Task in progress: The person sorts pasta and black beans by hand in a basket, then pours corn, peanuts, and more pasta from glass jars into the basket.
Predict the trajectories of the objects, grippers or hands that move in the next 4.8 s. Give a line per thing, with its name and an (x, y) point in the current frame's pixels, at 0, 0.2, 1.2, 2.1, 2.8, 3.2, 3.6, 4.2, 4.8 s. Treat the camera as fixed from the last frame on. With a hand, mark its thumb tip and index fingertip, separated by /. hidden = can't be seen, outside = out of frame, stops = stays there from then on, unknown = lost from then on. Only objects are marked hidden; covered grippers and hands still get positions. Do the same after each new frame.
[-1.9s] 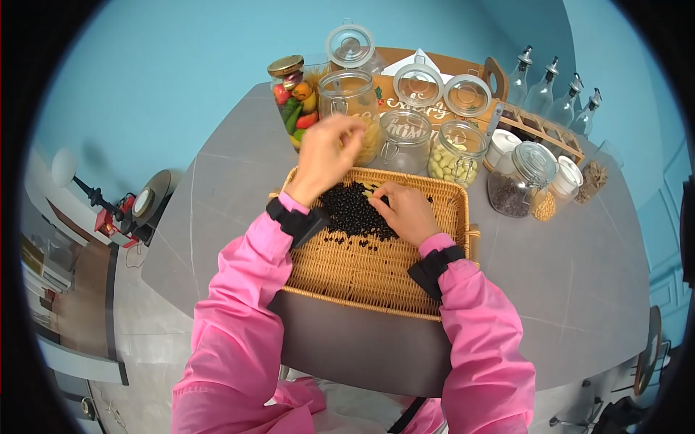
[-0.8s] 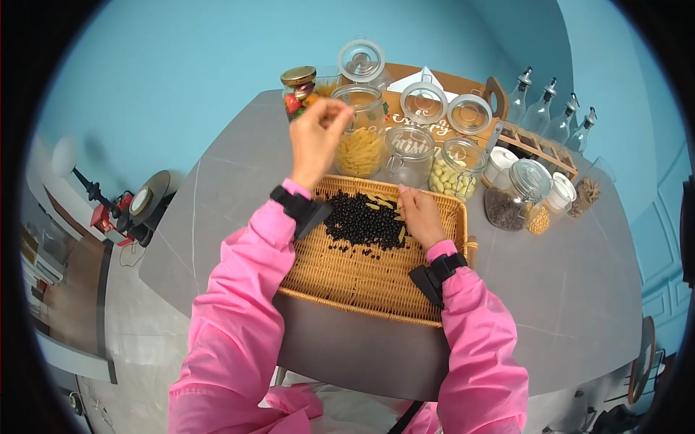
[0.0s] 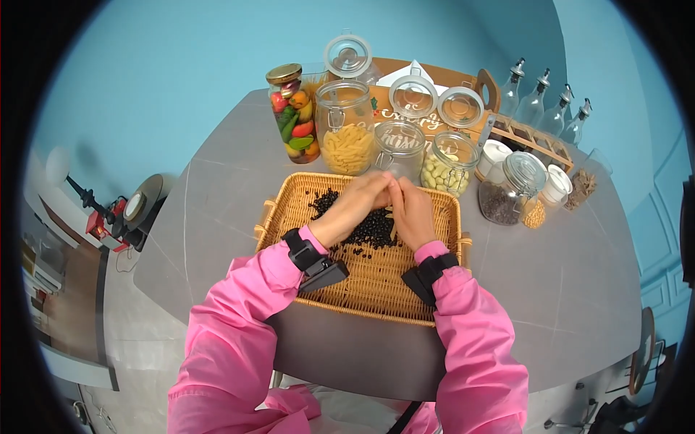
handful of yellow penne pasta: hidden hidden (365, 189) (366, 188) (364, 189) (364, 190) (364, 192) (364, 191) (371, 202)
handful of yellow penne pasta: hidden hidden (397, 214) (394, 210) (396, 205) (396, 206) (397, 205) (400, 200) (393, 202)
left hand: (385, 171)/(395, 179) (383, 178)/(407, 201) (358, 172)/(371, 175) (362, 173)/(372, 173) (361, 175)/(373, 175) (362, 177)/(373, 178) (363, 178)/(374, 178) (363, 177)/(373, 178) (373, 186)/(385, 188)
right hand: (390, 184)/(394, 196) (386, 187)/(394, 195) (401, 232)/(418, 211) (389, 212)/(405, 200) (386, 214)/(398, 202) (390, 217)/(397, 202) (391, 211)/(396, 203) (391, 203)/(396, 197) (396, 189)/(390, 188)

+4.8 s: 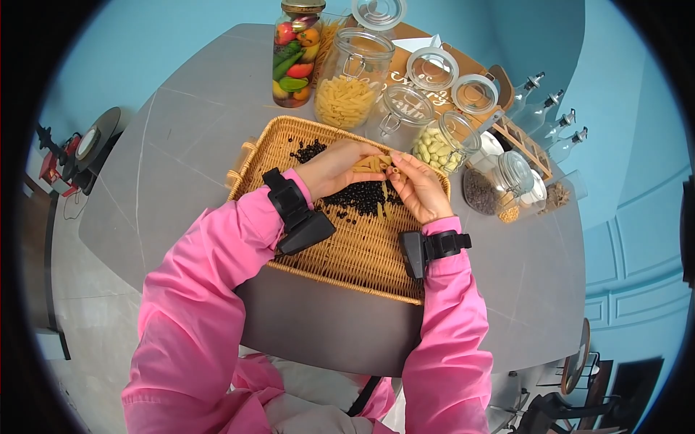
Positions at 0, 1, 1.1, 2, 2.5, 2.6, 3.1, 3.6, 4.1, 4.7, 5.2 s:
handful of yellow penne pasta: (369, 165) (374, 145) (372, 143) hidden hidden hidden hidden hidden hidden hidden hidden
handful of yellow penne pasta: (395, 170) (402, 175) (401, 176) hidden hidden hidden hidden hidden (397, 168) (396, 170) (376, 179)
left hand: (377, 148)/(387, 153) (373, 146)/(377, 140) (371, 144)/(375, 137) (365, 139)/(371, 135) (387, 31)/(388, 30) (376, 25)/(380, 24) (369, 47)/(382, 46) (372, 40)/(381, 43) (385, 139)/(393, 148) (374, 143)/(393, 170) (369, 142)/(394, 157)
right hand: (400, 157)/(391, 154) (405, 159)/(393, 152) (404, 159)/(391, 152) (406, 155)/(396, 158) (402, 155)/(388, 164) (401, 156)/(387, 164) (397, 156)/(383, 163) (396, 156)/(383, 163) (401, 152)/(387, 157) (420, 139)/(394, 148) (402, 145)/(375, 158)

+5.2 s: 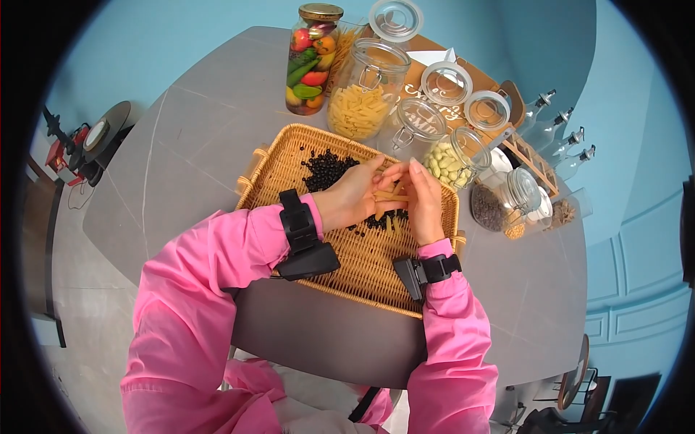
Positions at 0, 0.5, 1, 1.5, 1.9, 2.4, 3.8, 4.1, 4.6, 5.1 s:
handful of yellow penne pasta: (388, 194) (390, 189) (389, 190) (391, 190) (380, 175) (378, 175) (375, 194) (380, 197) (376, 190) hidden
left hand: (381, 155)/(406, 172) (385, 160)/(402, 173) (393, 184)/(402, 181) (391, 184)/(400, 182) (389, 162)/(395, 168) (391, 163)/(397, 168) (390, 188)/(386, 198) (391, 187)/(387, 199) (388, 178)/(394, 183) (387, 41)/(391, 37)
right hand: (415, 162)/(387, 173) (434, 157)/(408, 159) (395, 180)/(396, 178) (399, 175)/(402, 174) (412, 195)/(416, 198) (389, 225)/(396, 223) (407, 204)/(413, 205) (398, 208)/(405, 208) (402, 200)/(409, 198) (403, 196)/(407, 197)

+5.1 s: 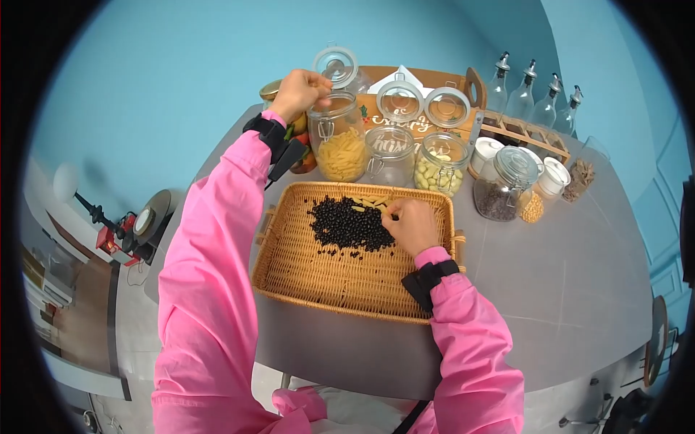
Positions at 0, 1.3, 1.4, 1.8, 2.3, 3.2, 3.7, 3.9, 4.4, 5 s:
handful of yellow penne pasta: hidden (386, 210) (386, 212) (371, 216) (358, 203) (360, 206) (357, 206) (357, 206) (360, 209) (365, 226)
left hand: (326, 93)/(330, 87) (365, 186)/(389, 206) (366, 189)/(389, 210) (360, 188)/(385, 203) (355, 193)/(363, 190) (356, 196)/(365, 193) (357, 197)/(363, 194) (355, 198)/(363, 194) (356, 196)/(368, 197) (379, 211)/(382, 221)
right hand: (388, 215)/(393, 214) (381, 213)/(388, 205) (381, 215)/(385, 204) (372, 221)/(368, 204) (412, 215)/(407, 205) (403, 219)/(400, 209) (404, 215)/(406, 206) (403, 202)/(406, 198) (402, 198)/(400, 194) (392, 203)/(392, 197)

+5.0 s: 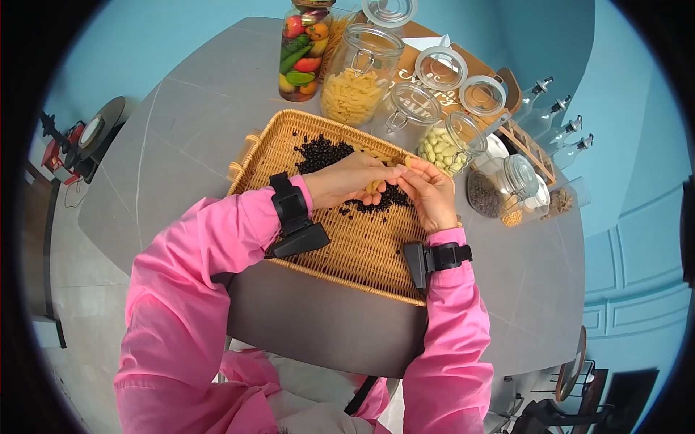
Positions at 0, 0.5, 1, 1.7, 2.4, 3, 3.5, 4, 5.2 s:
small bunch of yellow penne pasta: (414, 174) (417, 177) hidden hidden hidden hidden (400, 176) (356, 141) hidden
left hand: (396, 174)/(393, 186) (388, 162)/(386, 176) (392, 162)/(388, 178) (376, 36)/(390, 37) (378, 41)/(391, 40) (394, 149)/(403, 170) (379, 139)/(401, 168) (353, 132)/(369, 130) (365, 121)/(372, 116)
right hand: (407, 168)/(407, 162) (426, 160)/(407, 163) (403, 162)/(394, 169) (423, 160)/(423, 176) (414, 160)/(414, 177) (431, 151)/(412, 168) (422, 143)/(388, 152) (396, 170)/(399, 164) (394, 170)/(398, 162)

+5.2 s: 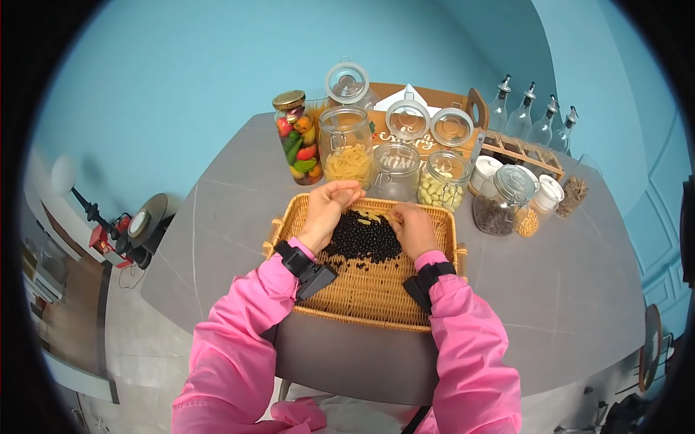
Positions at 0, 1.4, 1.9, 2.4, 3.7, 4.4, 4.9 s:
left hand: (352, 189)/(358, 183) (343, 220)/(351, 210) (348, 224)/(361, 210) (353, 227)/(362, 215) (358, 232)/(376, 226) (359, 230)/(363, 225) (359, 217)/(360, 209)
right hand: (394, 221)/(394, 214) (387, 224)/(388, 211) (380, 229)/(376, 212) (377, 234)/(372, 217) (398, 227)/(386, 215) (397, 227)/(393, 221) (399, 228)/(390, 216)

